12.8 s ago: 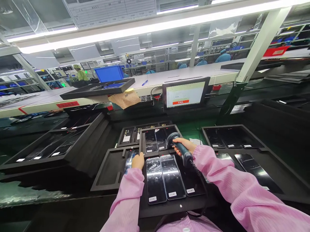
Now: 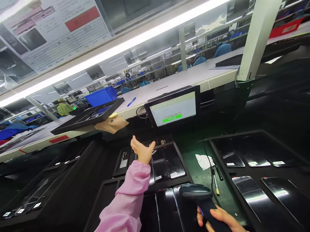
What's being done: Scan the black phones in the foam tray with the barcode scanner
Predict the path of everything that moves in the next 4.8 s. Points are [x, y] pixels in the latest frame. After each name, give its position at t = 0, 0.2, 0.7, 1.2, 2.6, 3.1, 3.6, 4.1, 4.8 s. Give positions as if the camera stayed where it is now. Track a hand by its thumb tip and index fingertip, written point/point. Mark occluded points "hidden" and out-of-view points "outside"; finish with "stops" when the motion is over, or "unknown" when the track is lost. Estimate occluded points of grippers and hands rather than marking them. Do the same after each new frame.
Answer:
dark handheld barcode scanner: hidden [206, 211] [160, 192] [157, 190] [202, 211] outside outside outside outside
black foam tray of six phones: [166, 186] [166, 186] [169, 195] [170, 193] [168, 190] [167, 188] stops
left hand: [152, 143]/[135, 137] [146, 172]/[138, 164] [141, 204]/[139, 191] [142, 203]/[141, 192] [139, 203]/[138, 193] [138, 201]/[137, 192] stops

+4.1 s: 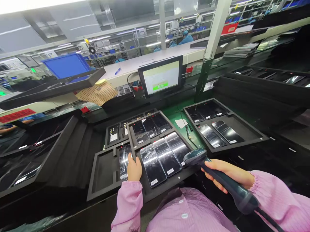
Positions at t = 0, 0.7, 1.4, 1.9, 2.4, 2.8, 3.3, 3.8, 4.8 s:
dark handheld barcode scanner: [218, 176] [208, 182] [204, 188] [203, 185] [185, 186] [182, 196] [181, 197] [178, 191] [214, 139]
right hand: [202, 163]/[204, 171] [195, 166]/[194, 177] [189, 171]/[190, 183] [189, 169]/[188, 180] [174, 169]/[172, 183] [170, 177]/[169, 193] [169, 179]/[168, 195] [167, 173]/[166, 188] [209, 132]/[203, 132]

